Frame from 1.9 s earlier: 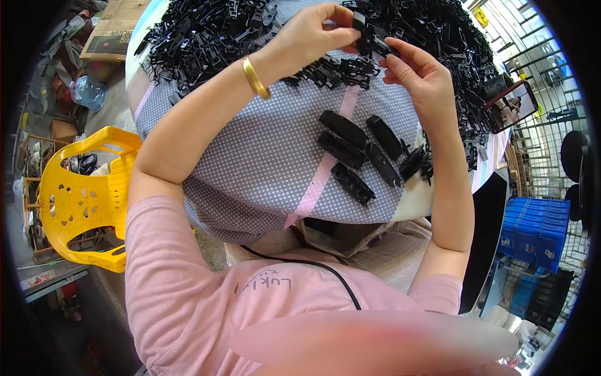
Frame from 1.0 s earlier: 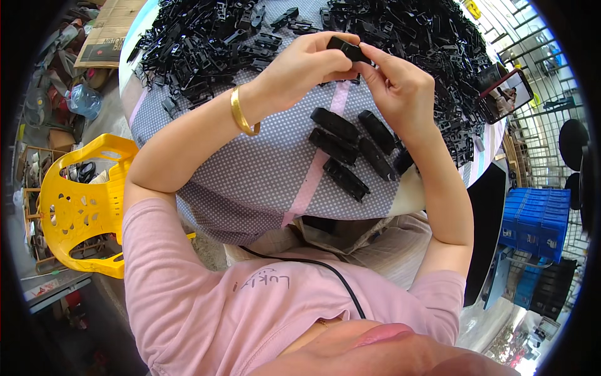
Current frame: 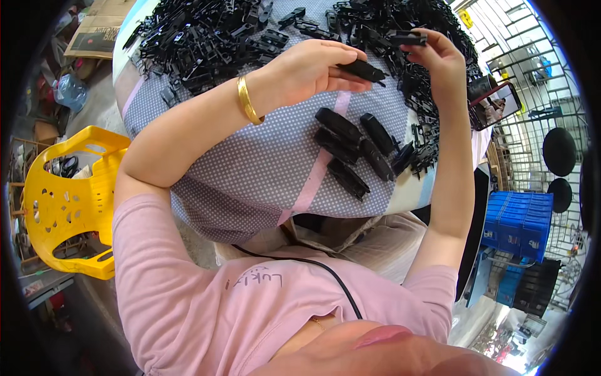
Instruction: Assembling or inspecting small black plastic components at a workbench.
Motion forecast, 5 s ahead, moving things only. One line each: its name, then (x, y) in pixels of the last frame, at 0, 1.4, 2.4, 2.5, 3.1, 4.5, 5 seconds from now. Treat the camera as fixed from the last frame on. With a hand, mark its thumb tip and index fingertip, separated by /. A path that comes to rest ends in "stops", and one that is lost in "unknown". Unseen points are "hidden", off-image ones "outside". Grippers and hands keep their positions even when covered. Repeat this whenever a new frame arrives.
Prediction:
black plastic toy car shell: (362, 70) (371, 58) (343, 152) stops
black plastic toy car shell: hidden hidden (319, 53) (319, 53) (355, 44) (367, 69) (362, 66)
black plastic chassis: (408, 39) (374, 63) hidden hidden hidden hidden hidden
left hand: (353, 54)/(363, 63) (364, 46)/(367, 39) (319, 56)/(321, 49) (318, 60)/(320, 51) (349, 45)/(358, 35) (368, 68)/(372, 56) (358, 56)/(365, 57)
right hand: (415, 41)/(409, 31) (389, 65)/(376, 54) (373, 75)/(375, 69) (373, 75)/(376, 69) (379, 62)/(381, 58) (433, 42)/(431, 44) (417, 30)/(417, 15)

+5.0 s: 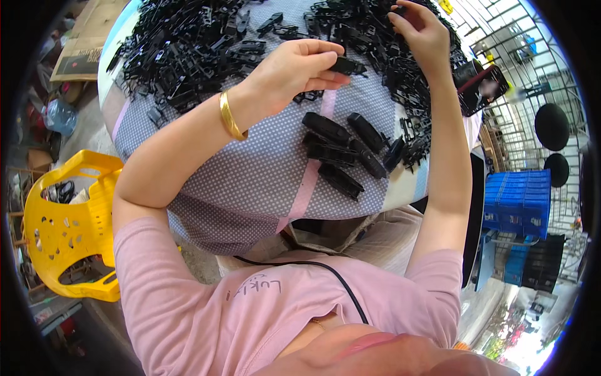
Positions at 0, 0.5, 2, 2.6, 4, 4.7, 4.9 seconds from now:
black plastic toy car shell: (345, 66) (350, 63) (334, 128) stops
black plastic toy car shell: hidden hidden hidden (336, 70) (343, 55) (348, 53) (347, 65)
black plastic chassis: (398, 11) (363, 57) hidden hidden hidden hidden hidden
small black plastic frame: hidden hidden (348, 64) (360, 56) (356, 62) hidden hidden
left hand: (340, 57)/(347, 56) (338, 50)/(348, 54) (278, 17)/(286, 4) (341, 73)/(344, 65) (337, 65)/(353, 36) (346, 57)/(349, 45) (343, 59)/(348, 50)
right hand: (398, 23)/(397, 8) (364, 71)/(362, 44) (372, 69)/(359, 58) (372, 58)/(365, 43) (368, 63)/(363, 52) (365, 64)/(374, 51) (402, 33)/(404, 26)

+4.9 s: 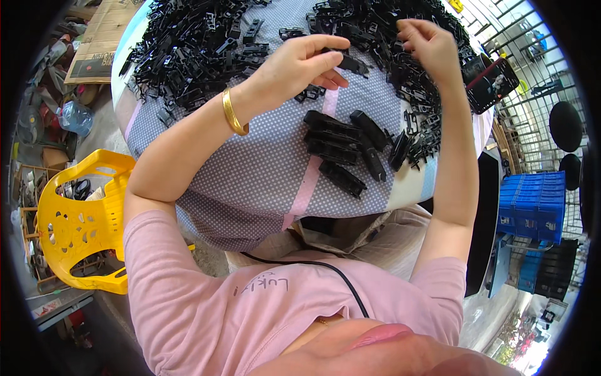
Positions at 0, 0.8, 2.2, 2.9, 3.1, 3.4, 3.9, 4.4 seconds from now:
black plastic toy car shell: (347, 63) (345, 52) (368, 131) (354, 151) stops
black plastic toy car shell: hidden hidden hidden hidden hidden (301, 23) (341, 47) (337, 52)
small black plastic frame: hidden hidden hidden (314, 79) (319, 65) (335, 59) (355, 49) hidden
left hand: (340, 56)/(347, 48) (323, 41)/(341, 42) (362, 135)/(378, 121) (280, 25)/(266, 23) (306, 18)/(299, 19) (319, 32)/(313, 30) (326, 44)/(331, 39) (334, 48)/(340, 43)
right hand: (402, 28)/(404, 21) (363, 46)/(365, 17) (341, 72)/(329, 63) (325, 84)/(320, 75) (346, 70)/(333, 62) (353, 68)/(356, 59) (370, 44)/(367, 48) (354, 53)/(361, 56)

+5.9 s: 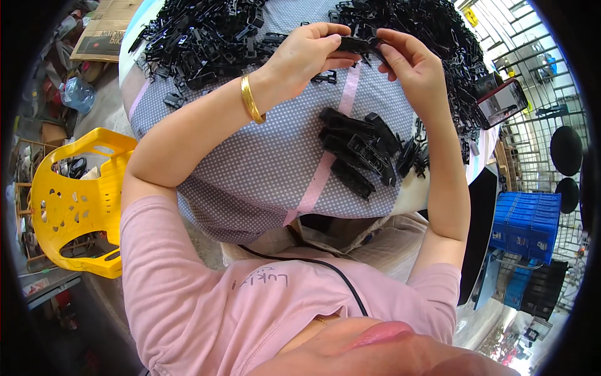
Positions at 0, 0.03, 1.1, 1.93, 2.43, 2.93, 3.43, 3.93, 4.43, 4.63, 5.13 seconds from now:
black plastic toy car shell: (355, 44) (355, 44) (358, 50) (381, 158) (379, 143) stops
black plastic toy car shell: hidden hidden hidden hidden hidden hidden (339, 30) (350, 38) (355, 45) (355, 48) (367, 84)
small black plastic frame: (324, 77) (324, 77) (324, 77) (323, 74) (351, 56) (351, 57) (366, 41) hidden hidden hidden hidden
left hand: (339, 37)/(349, 34) (338, 38)/(350, 34) (359, 49)/(362, 38) (377, 160)/(397, 154) (271, 19)/(259, 13) (254, 15)/(251, 13) (330, 34)/(341, 19) (342, 45)/(353, 33) (354, 41)/(363, 35) (356, 47)/(367, 40) (366, 75)/(374, 68)
right hand: (384, 50)/(376, 31) (382, 50)/(376, 33) (364, 53)/(364, 44) (329, 79)/(320, 60) (367, 58)/(364, 49) (358, 64)/(358, 51) (368, 50)/(368, 33) (374, 53)/(375, 36) (365, 59)/(368, 40) (373, 58)/(374, 46) (444, 33)/(453, 36)

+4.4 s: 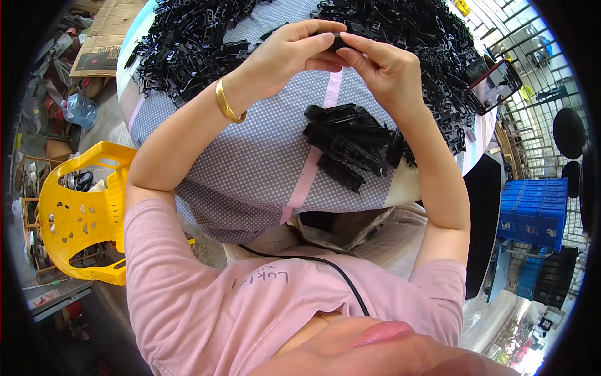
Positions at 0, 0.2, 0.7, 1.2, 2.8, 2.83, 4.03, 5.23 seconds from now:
black plastic toy car shell: (332, 41) (334, 44) (349, 78) (332, 36) (331, 37) (332, 37) (346, 103) hidden
left hand: (330, 37)/(341, 31) (333, 42)/(346, 35) (345, 68)/(355, 62) (316, 29)/(335, 29) (326, 33)/(332, 22) (327, 34)/(333, 23) (345, 116)/(360, 88) (332, 206)/(379, 170)
right hand: (344, 53)/(345, 35) (354, 52)/(354, 40) (429, 21)/(439, 23) (353, 20)/(345, 25) (350, 43)/(340, 44) (350, 43)/(339, 45) (420, 129)/(414, 86) (348, 217)/(378, 176)

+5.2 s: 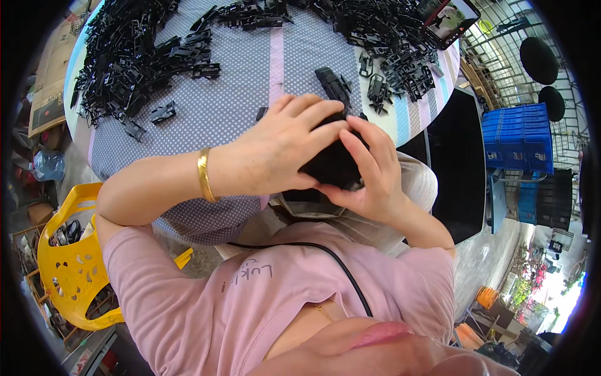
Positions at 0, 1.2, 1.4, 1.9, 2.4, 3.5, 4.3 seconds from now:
left hand: (304, 176)/(344, 125) (324, 161)/(355, 101) (336, 187)/(366, 141) (366, 195)/(371, 186) (186, 112)/(153, 61) (111, 66)/(102, 61) (267, 27)/outside
right hand: (326, 183)/(343, 132) (379, 117)/(397, 89) (378, 93)/(401, 63) (376, 74)/(384, 50) (372, 74)/(376, 52) (299, 22)/(304, 12) (283, 14)/outside

